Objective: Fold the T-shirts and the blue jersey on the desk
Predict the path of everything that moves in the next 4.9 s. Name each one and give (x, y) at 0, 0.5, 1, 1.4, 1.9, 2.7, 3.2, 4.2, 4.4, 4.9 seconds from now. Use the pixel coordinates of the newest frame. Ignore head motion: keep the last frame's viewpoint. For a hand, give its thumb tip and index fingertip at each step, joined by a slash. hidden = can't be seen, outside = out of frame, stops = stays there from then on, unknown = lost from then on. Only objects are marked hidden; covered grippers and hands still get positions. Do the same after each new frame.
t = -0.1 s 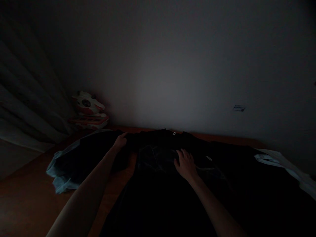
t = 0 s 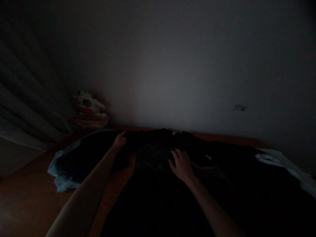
black T-shirt with large graphic print: (165, 183) (167, 184) (167, 185) (168, 182) (173, 182) (175, 183) (177, 179) (174, 181) (174, 182) (175, 179)
left hand: (127, 139)/(127, 132) (159, 153)/(161, 145) (148, 166)/(148, 155) (162, 150)/(161, 150) (161, 144)/(154, 138) (169, 152)/(170, 146) (173, 165)/(177, 160) (162, 151)/(159, 148) (162, 151)/(159, 148) (160, 150)/(160, 147)
right hand: (171, 160)/(172, 152) (176, 159)/(178, 151) (167, 166)/(168, 159) (170, 163)/(169, 157) (172, 165)/(168, 161) (174, 164)/(170, 160) (182, 158)/(180, 156) (227, 147)/(234, 150) (232, 142)/(237, 140) (193, 152)/(189, 146)

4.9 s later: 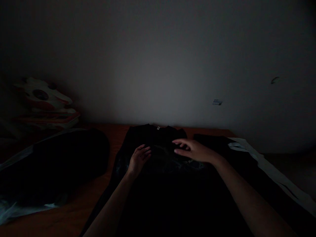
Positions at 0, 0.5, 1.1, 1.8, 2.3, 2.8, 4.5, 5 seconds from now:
black T-shirt with large graphic print: (159, 179) (159, 180) (160, 178) (161, 177) (159, 175) (155, 173) (160, 190) (159, 193)
left hand: (142, 150)/(143, 146) (146, 151)/(148, 148) (155, 158)/(155, 155) (161, 143)/(160, 145) (161, 153)/(163, 150) (165, 155)/(163, 147) (122, 199)/(128, 191) outside
right hand: (176, 149)/(173, 143) (186, 168)/(179, 155) (184, 166)/(180, 162) (183, 166)/(179, 162) (182, 151)/(180, 151) (170, 139)/(178, 135) (202, 198)/(198, 185) (237, 236)/(234, 231)

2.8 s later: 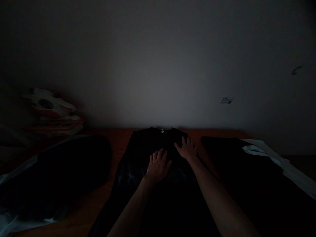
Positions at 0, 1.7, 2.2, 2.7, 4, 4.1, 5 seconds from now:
black T-shirt with large graphic print: (160, 181) (166, 204) (166, 209) (170, 222) (166, 230) (167, 226) (166, 226)
left hand: (170, 161)/(167, 152) (124, 214)/(130, 204) outside outside/(76, 223) outside/(68, 222) (79, 199)/(95, 179) (87, 226)/(91, 220)
right hand: (175, 143)/(183, 138) (215, 214)/(210, 197) outside outside/(259, 226) outside (254, 217)/(235, 199) outside/(228, 211)

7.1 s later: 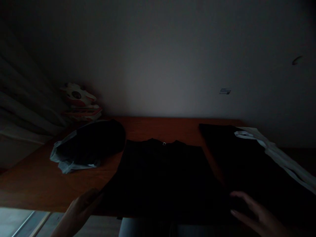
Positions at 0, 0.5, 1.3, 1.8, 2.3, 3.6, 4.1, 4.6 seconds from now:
black T-shirt with large graphic print: (164, 179) (164, 182) (163, 171) (162, 171) (162, 170) (161, 169) stops
left hand: (103, 196)/(98, 201) (129, 148)/(124, 148) (146, 141)/(147, 138) (144, 147)/(143, 144) (144, 147)/(143, 144) (138, 147)/(136, 142) (165, 154)/(162, 144) (140, 146)/(138, 140)
right hand: (234, 208)/(230, 196) (197, 152)/(200, 154) (181, 140)/(182, 138) (186, 143)/(188, 141) (191, 138)/(191, 140) (188, 147)/(189, 140) (170, 149)/(171, 141) (178, 145)/(181, 140)

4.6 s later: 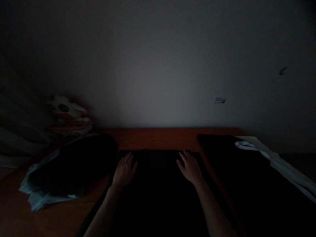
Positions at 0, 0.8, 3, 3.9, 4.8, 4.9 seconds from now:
black T-shirt with large graphic print: (159, 190) (158, 199) (257, 184) (206, 152) stops
left hand: (135, 164)/(132, 157) (126, 172)/(125, 166) (248, 148)/(249, 143) (144, 169)/(147, 167) (72, 172)/(86, 162) (78, 168)/(86, 160)
right hand: (178, 161)/(180, 154) (182, 170)/(182, 162) outside (176, 163)/(176, 163) (176, 163)/(179, 160) (176, 163)/(178, 160)

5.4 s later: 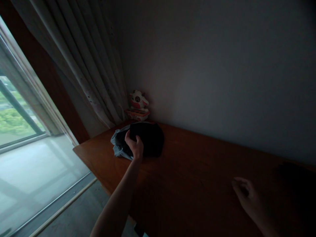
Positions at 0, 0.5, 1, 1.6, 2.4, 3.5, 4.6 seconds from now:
black T-shirt with small white logos: (141, 138) (142, 138) (197, 161) (203, 163) (205, 165) (219, 180) (212, 181)
left hand: (136, 135)/(128, 130) (137, 134)/(135, 132) (222, 197)/(235, 194) (201, 169)/(196, 150) (202, 164)/(195, 162) (211, 166)/(215, 178) (161, 138)/(163, 139)
right hand: (233, 180)/(235, 180) (232, 180)/(233, 179) (239, 177)/(239, 174) (224, 184)/(224, 180) (222, 177)/(223, 178) (249, 181)/(241, 180) (264, 186)/(270, 181)

